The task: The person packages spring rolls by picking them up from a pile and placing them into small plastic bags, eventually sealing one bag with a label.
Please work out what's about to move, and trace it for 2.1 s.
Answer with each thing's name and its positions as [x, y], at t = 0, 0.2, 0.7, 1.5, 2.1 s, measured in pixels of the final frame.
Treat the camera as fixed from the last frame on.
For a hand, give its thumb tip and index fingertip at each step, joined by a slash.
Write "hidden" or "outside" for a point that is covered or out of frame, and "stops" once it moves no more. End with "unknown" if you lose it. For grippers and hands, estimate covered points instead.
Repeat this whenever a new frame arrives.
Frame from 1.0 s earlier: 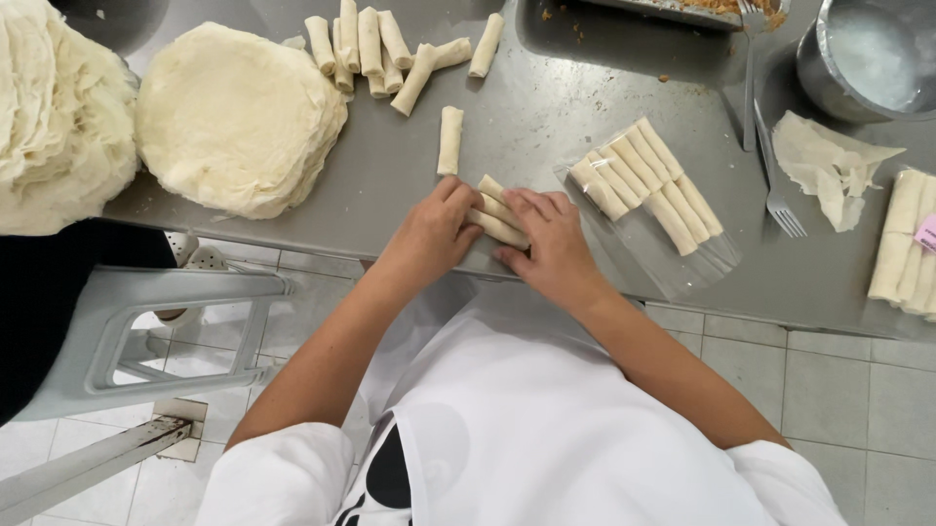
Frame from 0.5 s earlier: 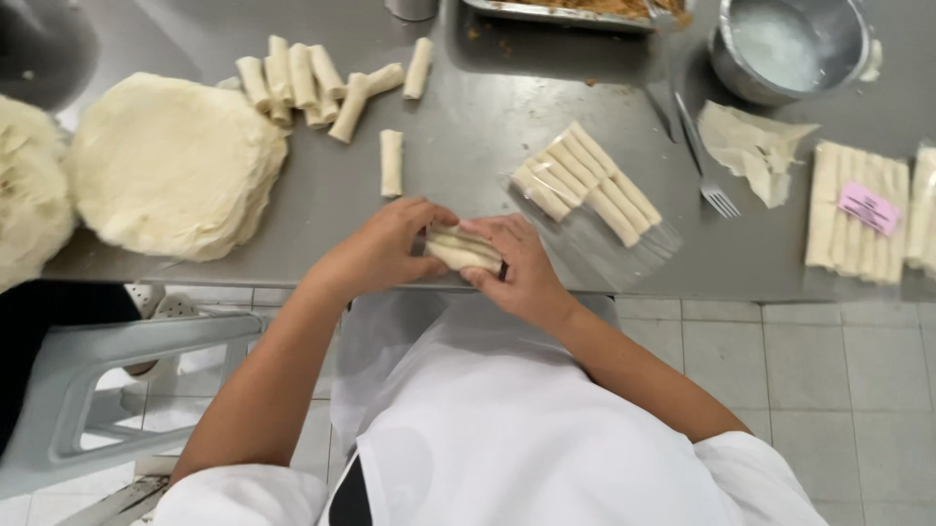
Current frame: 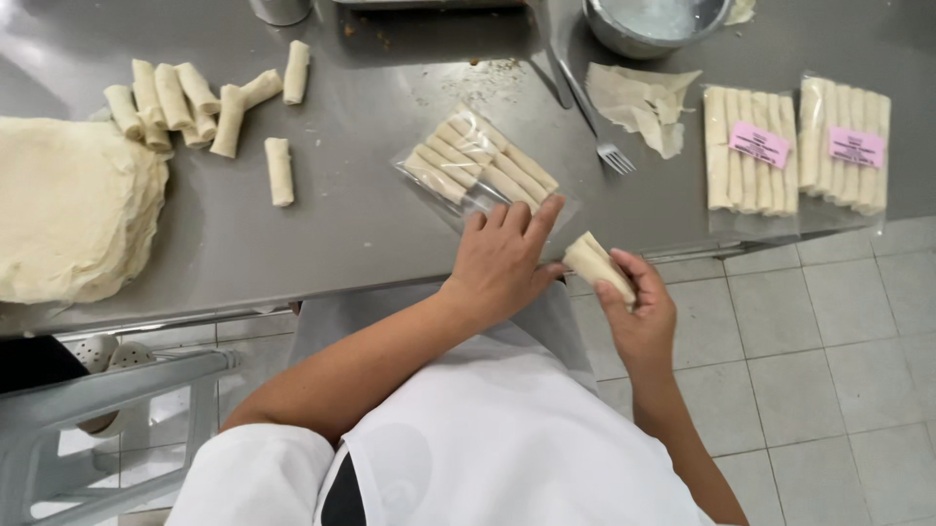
small bunch of spring rolls: [597, 267] [589, 266] [541, 255] [466, 247] [442, 251]
unlabeled clear plastic bag of spring rolls: [486, 174] [484, 175] [476, 180] [467, 194] [467, 205]
left hand: [555, 273]/[553, 198] [541, 252]/[562, 202] [514, 262]/[532, 230] [472, 279]/[490, 248] [456, 301]/[439, 250]
right hand: [599, 285]/[616, 256] [584, 283]/[607, 253] [531, 275]/[541, 238] [489, 295]/[520, 218] [453, 291]/[471, 219]

